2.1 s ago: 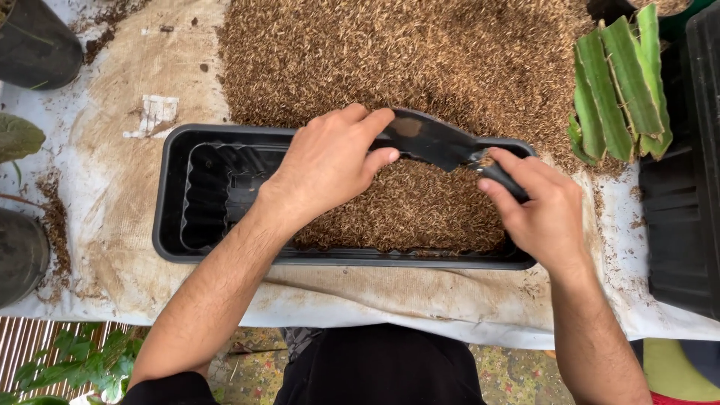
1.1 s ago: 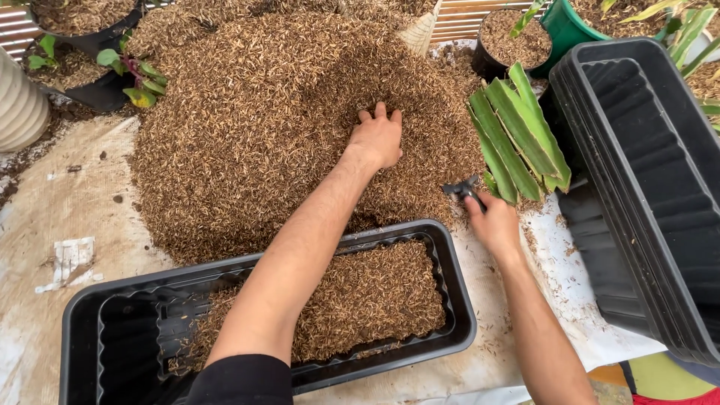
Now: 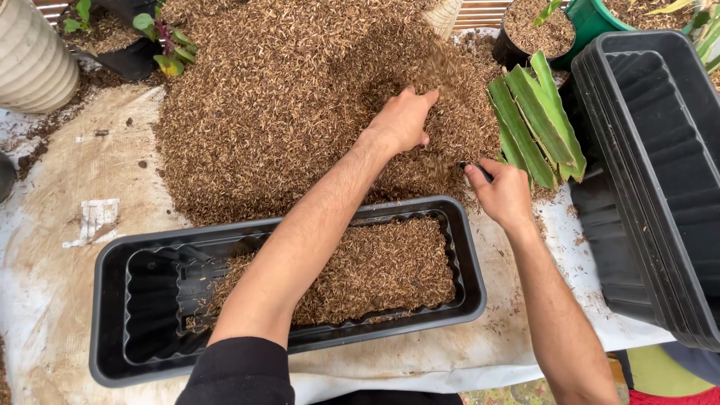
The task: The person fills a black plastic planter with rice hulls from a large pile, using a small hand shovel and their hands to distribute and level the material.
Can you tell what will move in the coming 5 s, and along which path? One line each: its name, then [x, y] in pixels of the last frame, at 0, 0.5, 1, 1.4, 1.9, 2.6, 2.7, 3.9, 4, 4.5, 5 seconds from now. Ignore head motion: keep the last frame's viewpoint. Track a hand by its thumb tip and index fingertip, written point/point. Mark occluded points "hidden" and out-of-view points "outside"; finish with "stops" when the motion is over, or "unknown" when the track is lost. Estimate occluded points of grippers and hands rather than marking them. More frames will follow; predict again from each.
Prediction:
small black hand shovel: [466, 166] [443, 173] [395, 249] [359, 246] [487, 152] [509, 146] [511, 153] [473, 157] [471, 163] [420, 235] [355, 248]
left hand: [425, 138]/[437, 96] [390, 153]/[389, 94] [314, 267]/[290, 205] [286, 281]/[276, 245] [358, 191]/[358, 176] [415, 139]/[413, 103] [414, 141]/[413, 104] [414, 139]/[428, 68] [403, 143]/[416, 68] [317, 259]/[318, 178] [252, 295]/[236, 255]
right hand: [468, 168]/[476, 162] [449, 173]/[463, 186] [388, 260]/[394, 231] [389, 264]/[382, 242] [511, 193]/[524, 166] [513, 178]/[524, 159] [516, 184]/[527, 167] [480, 165]/[473, 167] [478, 169]/[488, 188] [430, 249]/[415, 237] [384, 281]/[374, 242]

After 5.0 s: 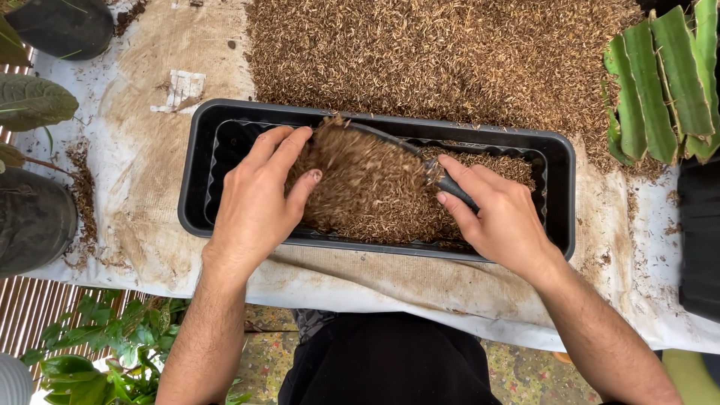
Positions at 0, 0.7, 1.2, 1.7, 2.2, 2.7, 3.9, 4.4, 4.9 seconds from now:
small black hand shovel: [421, 158] [485, 138] [489, 133] [500, 130] [523, 135] stops
black rectangular plastic planter: [377, 182] [377, 182] [381, 190] [385, 192] [410, 193] [407, 192] [404, 194] [407, 192] [411, 194]
left hand: [313, 174]/[306, 130] [431, 231]/[454, 202] [431, 246]/[458, 208] [420, 242]/[446, 201] [412, 237]/[447, 208] [458, 241]/[490, 215] [450, 240]/[484, 227] [425, 243]/[460, 214] [403, 234]/[437, 207]
right hand: [442, 198]/[443, 155] [508, 171]/[521, 140] [511, 170]/[526, 137] [531, 173]/[537, 145] [552, 180]/[556, 153] [544, 176]/[549, 152] [546, 179]/[550, 154] stops

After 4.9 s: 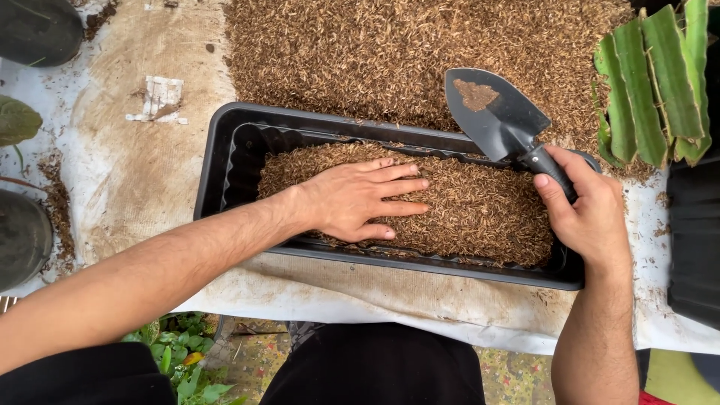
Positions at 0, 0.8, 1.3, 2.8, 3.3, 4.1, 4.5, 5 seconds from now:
small black hand shovel: [512, 132] [515, 130] [516, 131] [520, 127] [527, 142] outside [585, 27] [572, 71]
black rectangular plastic planter: [399, 197] [405, 195] [402, 197] [409, 196] [422, 189] [432, 208] stops
left hand: [394, 236]/[428, 207] [368, 229]/[397, 186] [396, 226]/[424, 187] [339, 220]/[370, 187] [367, 214]/[386, 176] [498, 79]/[496, 29] [502, 88]/[504, 24] [495, 90]/[516, 27]
right hand: [540, 177]/[544, 150] [545, 178]/[548, 151] [544, 177]/[549, 150] [550, 173]/[552, 146] [551, 187]/[562, 171] [614, 38]/[636, 30] [590, 60]/[595, 55] [559, 109]/[565, 94]

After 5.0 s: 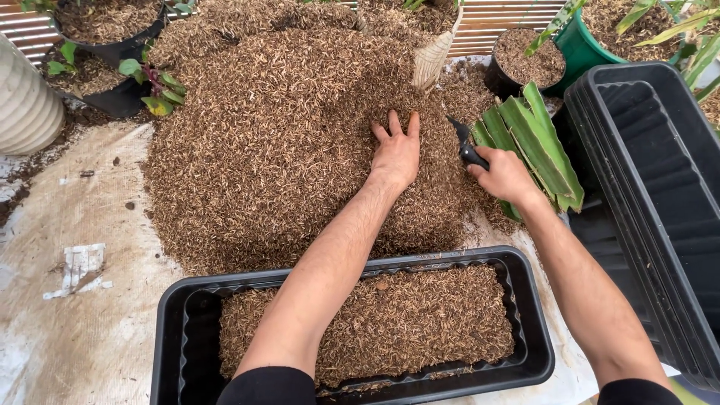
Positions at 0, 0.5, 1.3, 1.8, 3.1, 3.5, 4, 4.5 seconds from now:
small black hand shovel: [465, 144] [461, 168] [465, 162] [414, 223] [380, 296] [337, 311] [333, 289] [390, 289]
left hand: [410, 168]/[411, 118] [407, 165]/[415, 119] [412, 152]/[409, 84] [331, 241]/[326, 166] [215, 283]/[226, 254] [228, 290]/[243, 266] stops
right hand: [464, 176]/[467, 161] [459, 175]/[454, 172] [474, 173]/[470, 176] [426, 232]/[415, 233] [430, 316]/[406, 285] [375, 328]/[356, 302] [371, 305]/[356, 289] [435, 303]/[413, 283]

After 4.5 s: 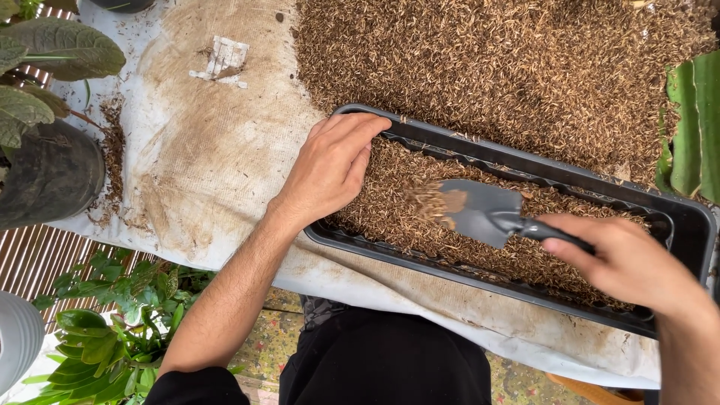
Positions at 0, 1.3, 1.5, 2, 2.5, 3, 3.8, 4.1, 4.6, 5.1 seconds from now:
small black hand shovel: [499, 218] [437, 223] [437, 200] [444, 191] [462, 194] [475, 191] [643, 82] [632, 87] [657, 84] [591, 157]
left hand: [364, 146]/[388, 122] [359, 145]/[384, 125] [358, 144]/[384, 123] [355, 142]/[380, 122] [352, 142]/[380, 123] [355, 135]/[376, 119] [571, 81]/[582, 50] [566, 77]/[587, 37] [590, 55]/[619, 15] [520, 125]/[560, 83]
right hand: [550, 249]/[528, 222] [478, 245]/[466, 216] [481, 228]/[465, 198] [488, 221]/[472, 195] [506, 221]/[494, 211] [525, 222]/[511, 193] [642, 115]/[651, 107] [634, 117]/[632, 106] [665, 118]/[664, 103] [627, 198]/[613, 164]

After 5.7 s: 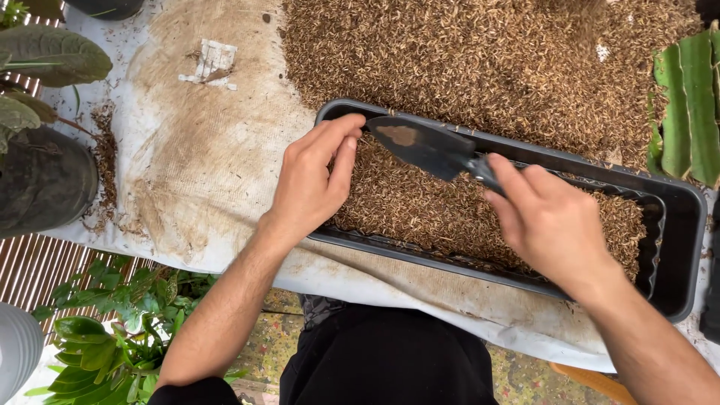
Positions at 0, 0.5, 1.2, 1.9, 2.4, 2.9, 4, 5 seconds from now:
small black hand shovel: [452, 155] [428, 178] [424, 206] [429, 216] [400, 220] [435, 208] [524, 185] [532, 172]
left hand: [351, 141]/[362, 118] [337, 125]/[352, 101] [335, 127]/[351, 102] [337, 131]/[352, 104] [338, 131]/[357, 103] [363, 139]/[370, 119] [410, 229]/[433, 183] [470, 249]/[499, 211]
right hand: [492, 195]/[495, 157] [466, 206]/[458, 174] [463, 228]/[454, 208] [469, 238]/[481, 228] [439, 240]/[442, 226] [477, 231]/[482, 220] [564, 217]/[557, 208] [570, 207]/[565, 192]

